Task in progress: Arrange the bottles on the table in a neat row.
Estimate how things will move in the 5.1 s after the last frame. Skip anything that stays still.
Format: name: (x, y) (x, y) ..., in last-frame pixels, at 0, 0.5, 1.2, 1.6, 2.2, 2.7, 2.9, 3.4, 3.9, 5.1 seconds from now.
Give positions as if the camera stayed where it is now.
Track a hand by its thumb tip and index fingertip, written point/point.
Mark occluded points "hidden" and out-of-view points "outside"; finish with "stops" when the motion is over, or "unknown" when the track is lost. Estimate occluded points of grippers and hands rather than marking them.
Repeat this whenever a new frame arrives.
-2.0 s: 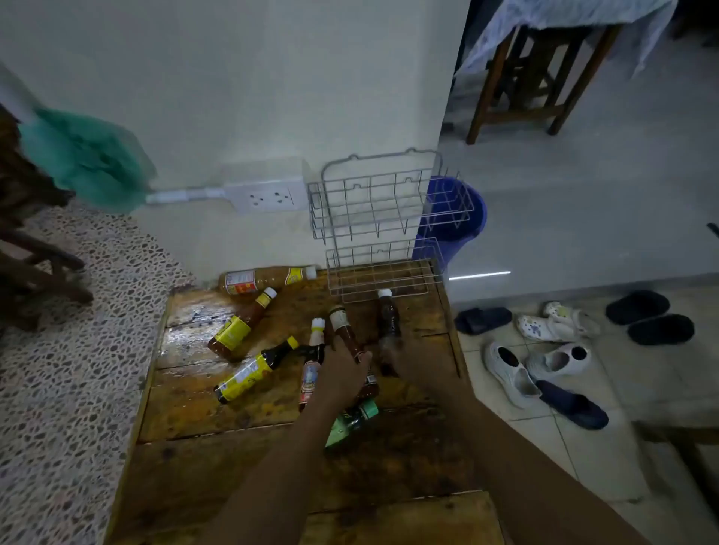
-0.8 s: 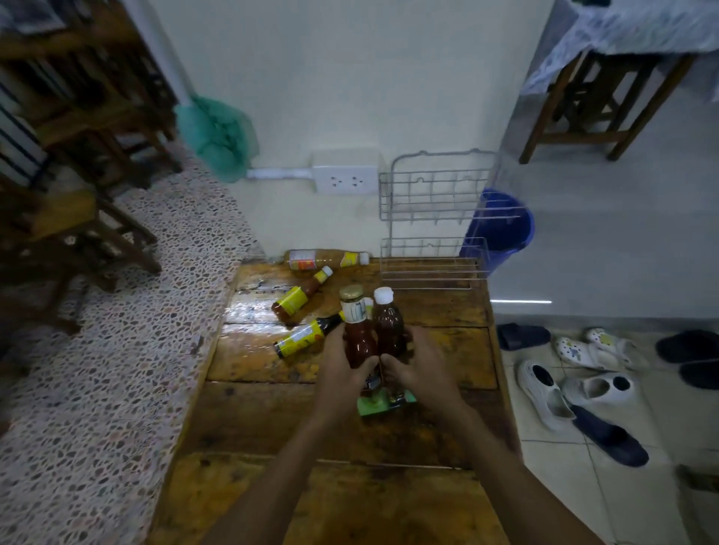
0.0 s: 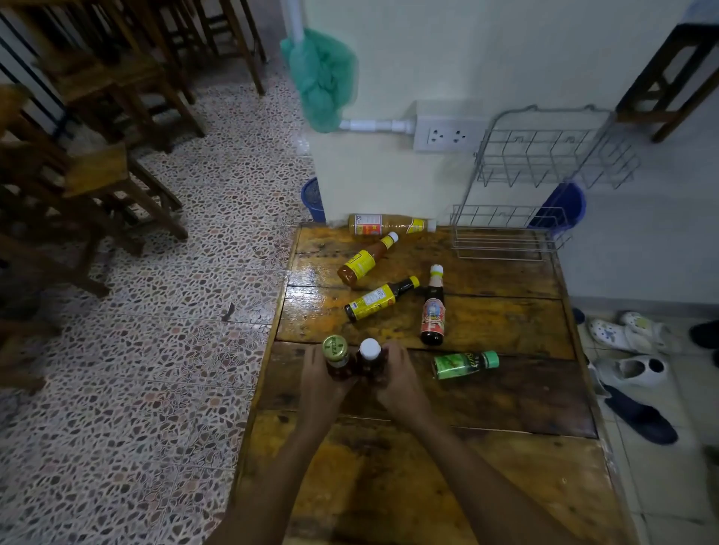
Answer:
dark sauce bottle with pink label: (434, 308) (434, 308) (436, 303) (449, 338) (356, 422) (348, 411) stops
small green-capped bottle: (464, 364) (464, 364) (460, 359) (482, 363) (398, 398) (379, 399) stops
orange sauce bottle with yellow label: (366, 260) (366, 260) (366, 260) (366, 260) (366, 260) (366, 260) (366, 260) (366, 260) (366, 260) (348, 272)
left hand: (360, 377)/(340, 354) (389, 425)/(370, 411) (445, 316)/(421, 315) (453, 366)/(439, 349) (376, 431)/(357, 411) (363, 418)/(351, 396) (365, 419)/(351, 394) (357, 430)/(348, 394) (309, 363)/(305, 332) (352, 284)/(339, 282)
right hand: (370, 382)/(378, 359) (419, 389)/(435, 374) (464, 346)/(468, 355) (477, 357)/(494, 348) (388, 416)/(402, 389) (373, 413)/(385, 397) (373, 414)/(388, 392) (371, 417)/(393, 385) (396, 357)/(415, 339) (383, 294)/(398, 303)

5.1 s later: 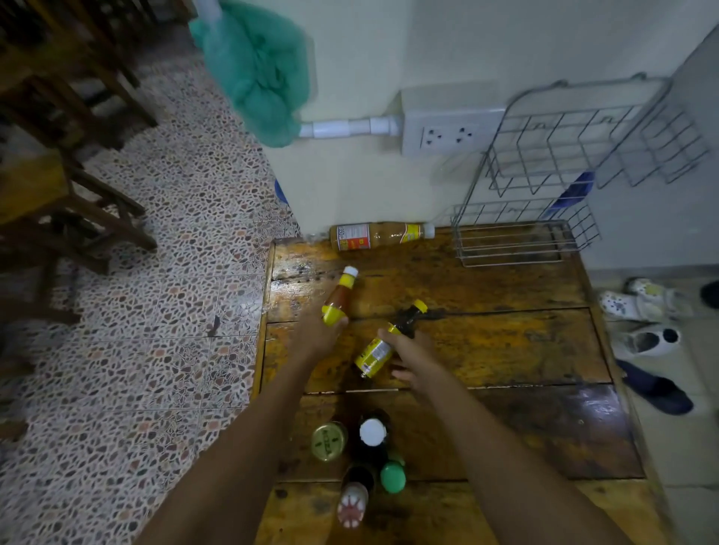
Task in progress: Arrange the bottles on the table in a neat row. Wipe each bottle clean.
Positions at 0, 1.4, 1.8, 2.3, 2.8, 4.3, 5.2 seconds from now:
tall amber sauce bottle with white cap: (380, 235) (380, 235) (380, 235) (380, 235) (380, 235) (388, 278) outside
orange sauce bottle with yellow label: (336, 302) (313, 474) (318, 477) (321, 483) stops
dark bottle with yellow cap and label: (389, 339) (416, 437) (416, 442) (412, 443) stops
left hand: (343, 319)/(327, 314) (334, 486)/(313, 449) (335, 495)/(316, 453) (324, 503)/(313, 459) (287, 414)/(279, 382) (355, 311)/(352, 281) outside
right hand: (381, 330)/(399, 331) (422, 463)/(415, 420) (420, 467)/(412, 424) (415, 472)/(407, 427) (443, 403)/(444, 368) (430, 269)/(435, 269) outside

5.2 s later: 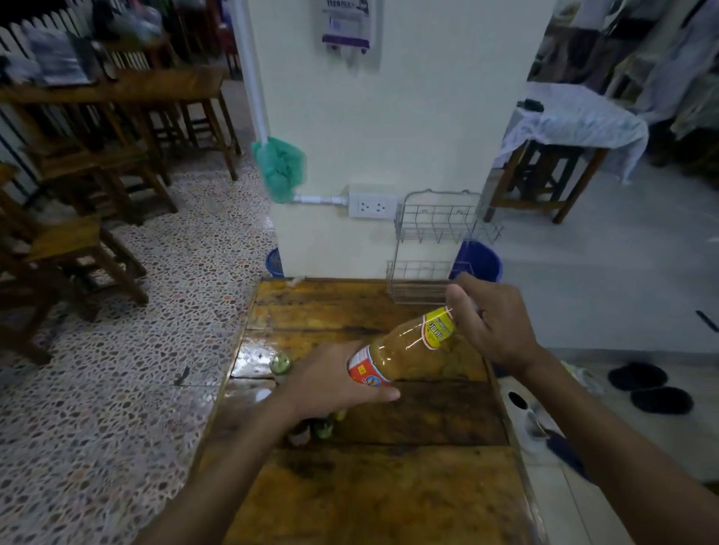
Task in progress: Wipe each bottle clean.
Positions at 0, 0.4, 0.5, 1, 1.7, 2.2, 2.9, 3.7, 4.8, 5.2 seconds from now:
tall amber sauce bottle with white cap: (398, 348) (453, 429) (455, 435) (461, 458) (469, 452) (456, 457) (453, 448) (488, 350) (476, 344) (478, 343)
left hand: (405, 400)/(386, 372) (471, 483)/(453, 438) (469, 487)/(447, 447) (448, 485)/(434, 452) (467, 492)/(455, 455) (438, 480)/(434, 444) (447, 470)/(439, 436) (503, 375)/(488, 350) (476, 367)/(466, 349) (355, 343)/(350, 334)
right hand: (462, 282)/(456, 308) (489, 358)/(496, 378) (489, 372)/(499, 395) (509, 425)/(510, 442) (526, 403)/(523, 422) (503, 428)/(508, 446) (504, 445)/(506, 433) (496, 326)/(510, 317) (490, 324)/(503, 319) (367, 333)/(371, 317)

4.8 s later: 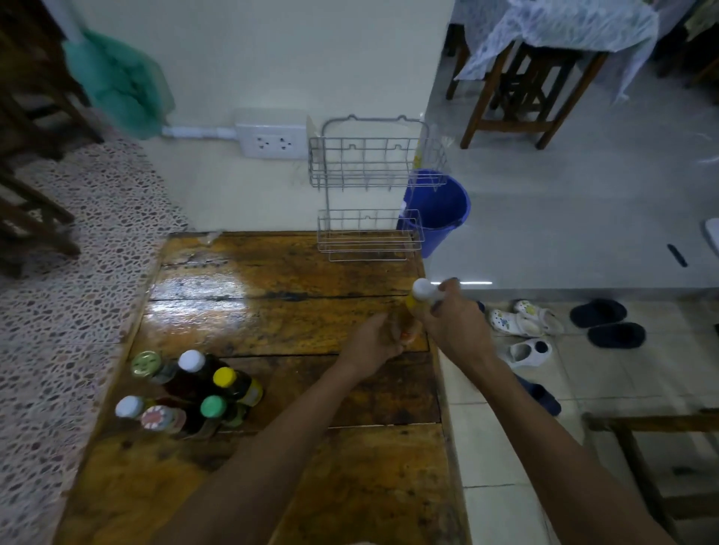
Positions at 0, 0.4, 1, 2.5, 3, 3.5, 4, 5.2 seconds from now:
red sauce bottle with gold lid: (174, 379) (174, 379) (162, 372) (373, 393) (372, 395) (380, 435) (383, 444) (417, 347)
left hand: (401, 348)/(395, 324) (220, 347)/(214, 335) (126, 383)/(115, 344) (363, 419)/(349, 381) (374, 440)/(369, 401) (375, 461)/(369, 431) (383, 476)/(375, 437) (422, 350)/(411, 348)
right hand: (415, 302)/(433, 295) (241, 329)/(248, 307) (109, 357)/(133, 332) (409, 366)/(416, 353) (413, 357)/(415, 369) (414, 405)/(421, 406) (419, 407)/(424, 423) (408, 334)/(434, 327)

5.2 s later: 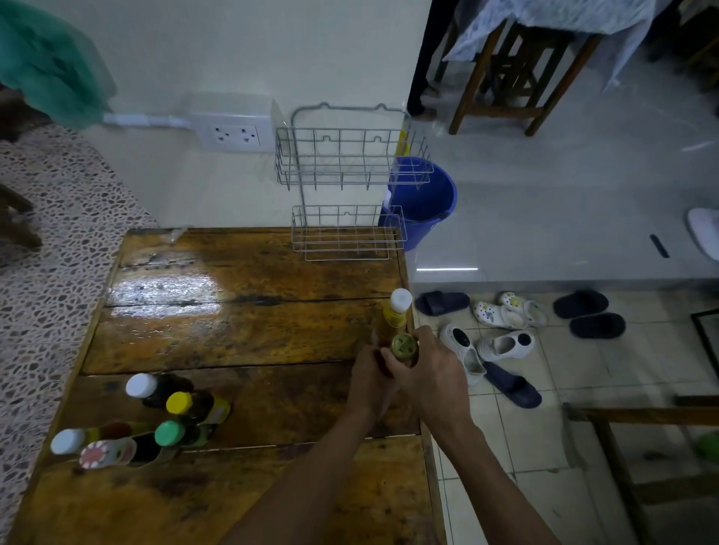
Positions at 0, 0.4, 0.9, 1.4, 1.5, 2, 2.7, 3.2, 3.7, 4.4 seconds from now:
dark bottle with yellow cap and label: (200, 408) (200, 408) (200, 408) (244, 425) (274, 437) (348, 447) (342, 477) (345, 463) (338, 474) (349, 470)
left hand: (400, 362)/(389, 358) (366, 390)/(354, 374) (240, 464)/(217, 450) (267, 437)/(245, 417) (291, 439)/(282, 413) (329, 459)/(324, 437) (332, 500)/(329, 479) (316, 471)/(319, 446) (322, 486)/(323, 467) (322, 473)/(326, 445)
right hand: (384, 350)/(411, 342) (370, 373)/(398, 352) (158, 432)/(164, 383) (212, 438)/(242, 421) (246, 440)/(276, 431) (393, 444)/(394, 420) (376, 445)/(390, 463) (400, 491)/(400, 460) (367, 460)/(382, 471) (392, 475)/(390, 459)

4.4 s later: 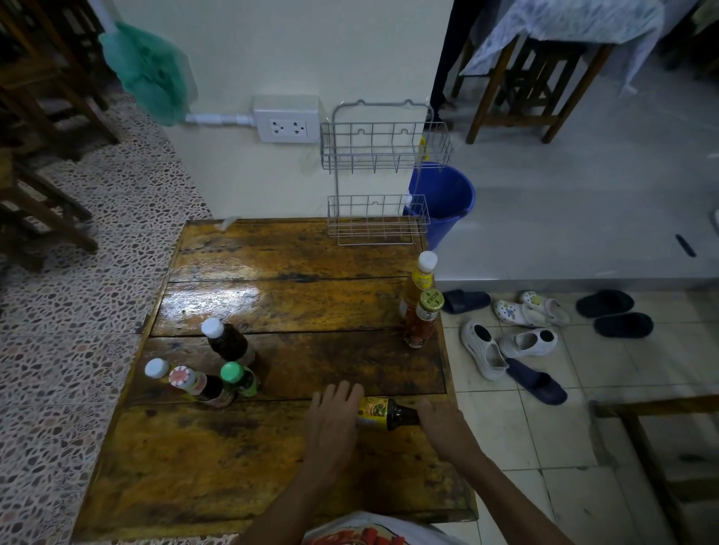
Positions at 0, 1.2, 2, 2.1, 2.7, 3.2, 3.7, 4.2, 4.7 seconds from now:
small green-capped bottle: (240, 379) (240, 379) (240, 379) (247, 387) (308, 397) (307, 407) (305, 410) (308, 410) (310, 405)
dark bottle with yellow cap and label: (383, 414) (421, 357) (412, 359) stops
left hand: (359, 417)/(362, 394) (423, 384)/(407, 360) (254, 435)/(239, 425) (257, 432)/(243, 415) (305, 417)/(309, 392) (297, 421)/(295, 405) (303, 438)/(309, 416) (295, 426)/(297, 407) (311, 428)/(312, 392)
right hand: (423, 417)/(420, 407) (423, 362)/(436, 342) (229, 388)/(226, 361) (231, 389)/(237, 366) (301, 365)/(317, 378) (314, 373)/(317, 391) (299, 391)/(314, 393) (319, 377)/(317, 397) (309, 383)/(324, 387)

